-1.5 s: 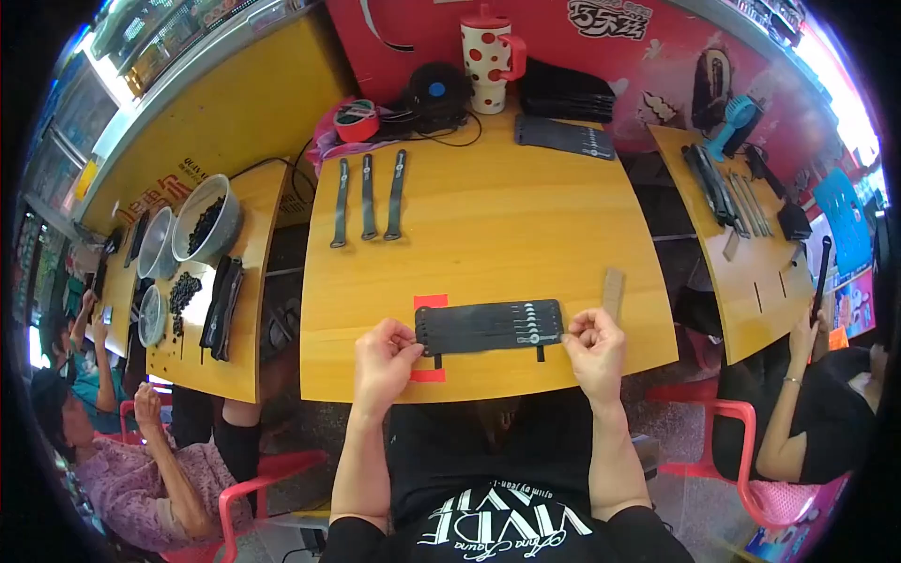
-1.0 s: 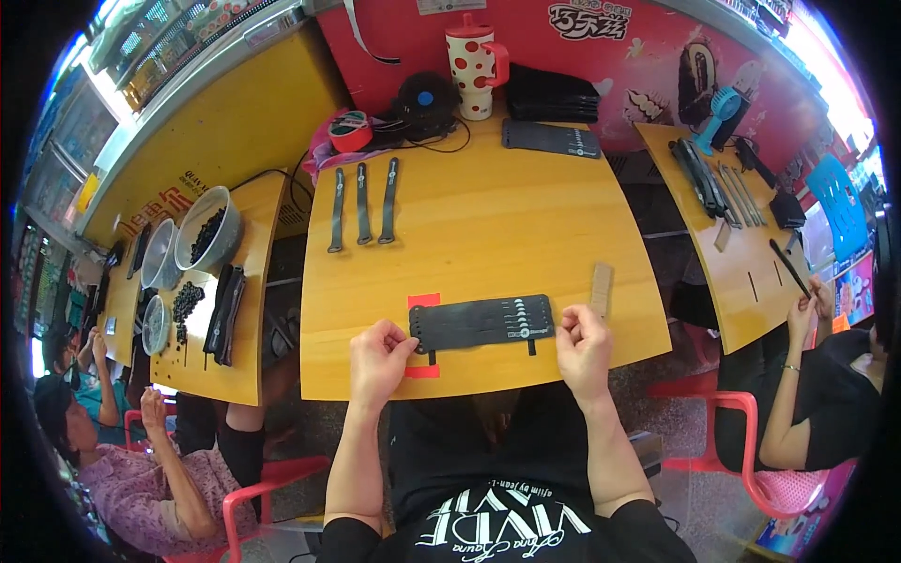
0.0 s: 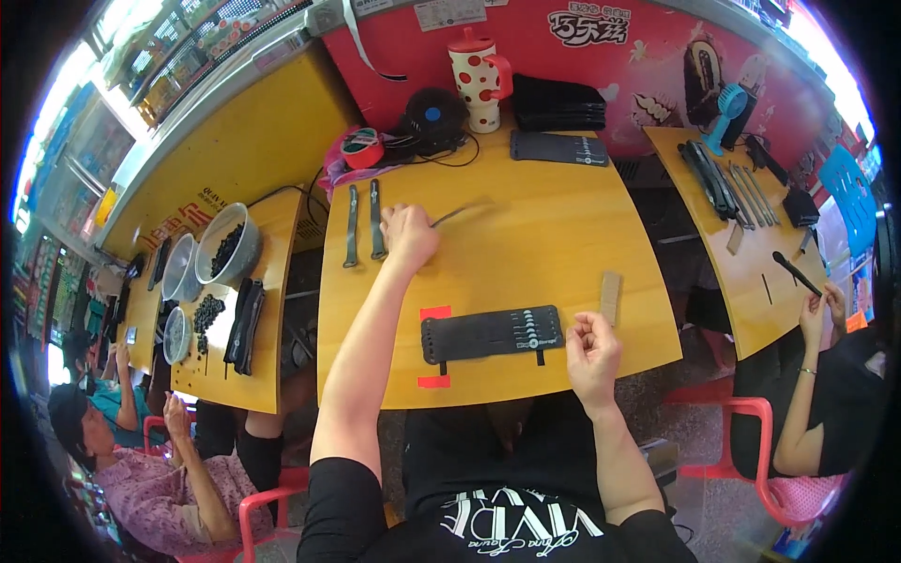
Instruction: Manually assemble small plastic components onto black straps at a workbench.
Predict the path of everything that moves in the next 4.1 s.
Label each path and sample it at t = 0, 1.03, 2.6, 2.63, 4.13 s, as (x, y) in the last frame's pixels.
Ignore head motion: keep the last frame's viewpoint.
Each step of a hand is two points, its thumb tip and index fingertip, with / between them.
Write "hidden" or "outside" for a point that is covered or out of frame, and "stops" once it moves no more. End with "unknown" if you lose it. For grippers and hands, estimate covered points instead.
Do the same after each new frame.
black strap with white logo: (449, 215) (500, 371) (497, 342) stops
left hand: (424, 229)/(426, 223) (441, 383)/(440, 371) (432, 365)/(428, 359) stops
right hand: (571, 332)/(577, 320) (577, 371)/(577, 365) (570, 353)/(577, 339) stops

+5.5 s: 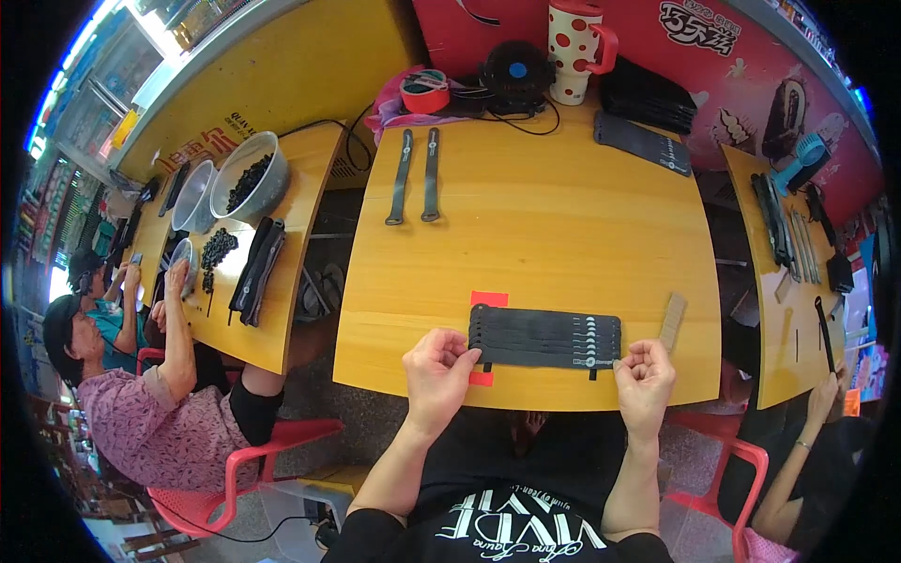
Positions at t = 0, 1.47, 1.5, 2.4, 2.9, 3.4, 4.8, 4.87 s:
black strap with white logo: (431, 175) (431, 175) (431, 175) (431, 175) (431, 175) (493, 199) (554, 389) (553, 385)
left hand: (474, 352)/(464, 345) (477, 350)/(477, 337) (478, 351)/(479, 338) (516, 419)/(485, 346) (472, 349)/(462, 301) (475, 252)/(468, 235) (480, 378)/(481, 369) (480, 372)/(480, 362)
right hand: (619, 363)/(630, 350) (618, 352)/(627, 350) (618, 352)/(627, 350) (565, 404)/(594, 367) (643, 374)/(651, 357) (641, 359)/(649, 350) (622, 390)/(622, 378) (624, 386)/(624, 375)

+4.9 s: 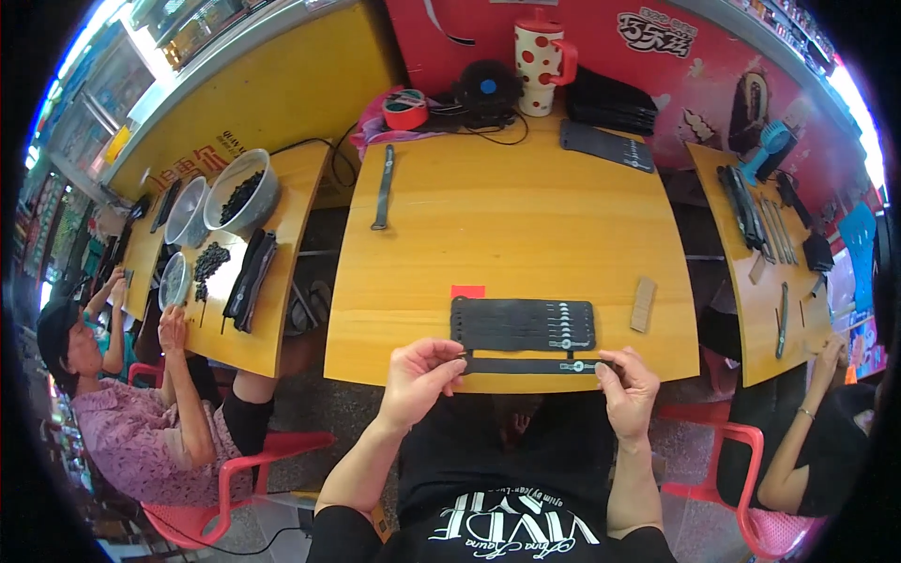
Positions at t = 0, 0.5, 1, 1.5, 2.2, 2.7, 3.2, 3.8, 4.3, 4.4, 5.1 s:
black strap with white logo: (532, 366) (524, 351) stops
left hand: (463, 361)/(463, 352) (453, 346)/(448, 339) stops

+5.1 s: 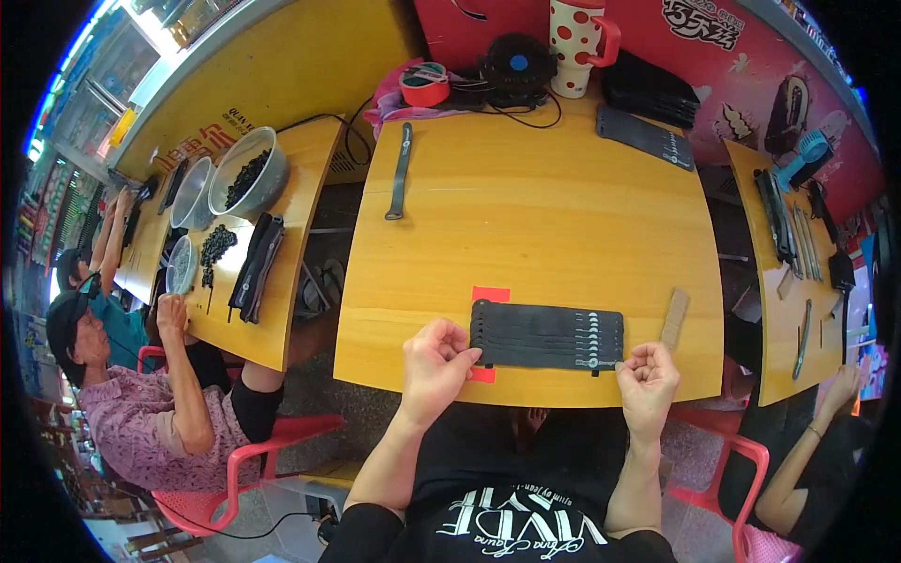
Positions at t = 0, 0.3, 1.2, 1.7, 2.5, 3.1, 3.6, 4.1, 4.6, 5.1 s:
black strap with white logo: (400, 170) (400, 170) (400, 170) (404, 171) (562, 455) (550, 366) stops
left hand: (476, 350)/(464, 342) (473, 344)/(466, 339) (492, 402)/(470, 347) (406, 205)/(384, 211) (504, 445)/(508, 437) (479, 356)/(482, 355) (475, 355)/(476, 353) (470, 358)/(471, 354) stops
right hand: (620, 364)/(632, 354) (621, 360)/(631, 352) (594, 385)/(622, 360) (637, 358)/(644, 355) (596, 452)/(605, 444) (621, 374)/(620, 367) (623, 367)/(620, 359) (618, 368)/(624, 362) stops

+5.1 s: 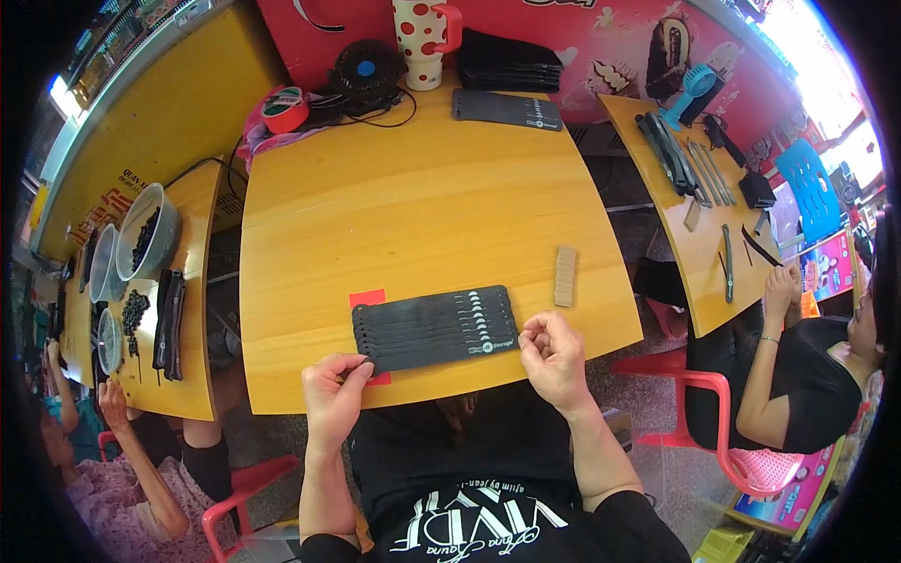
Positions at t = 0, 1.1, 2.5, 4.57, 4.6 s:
left hand: (367, 367)/(369, 363) (368, 368)/(370, 365) (367, 361)/(367, 368) (459, 411)/(392, 352) (455, 410)/(385, 353)

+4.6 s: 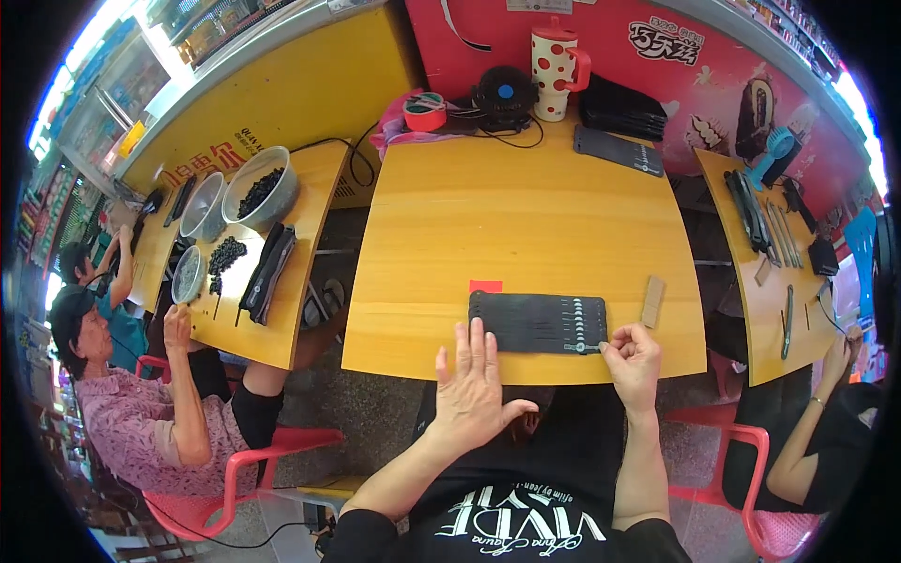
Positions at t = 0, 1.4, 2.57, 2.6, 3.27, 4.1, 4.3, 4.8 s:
panel of overlapping black straps: (538, 322) (538, 322) (538, 322) (538, 322) (545, 323) (622, 328) (599, 288) (560, 231)
left hand: (535, 402)/(487, 338) (418, 272)/(390, 239) (457, 308)/(456, 288) (459, 309)/(457, 290) (485, 302)/(480, 298) (600, 322)/(623, 299) (746, 379)/(781, 333) (495, 220)/(479, 199)
right hand: (604, 346)/(615, 343) (589, 280)/(605, 248) (621, 272)/(617, 260) (618, 275)/(613, 263) (603, 311)/(601, 292) (625, 304)/(619, 289) (645, 299)/(632, 285) (626, 310)/(624, 298)

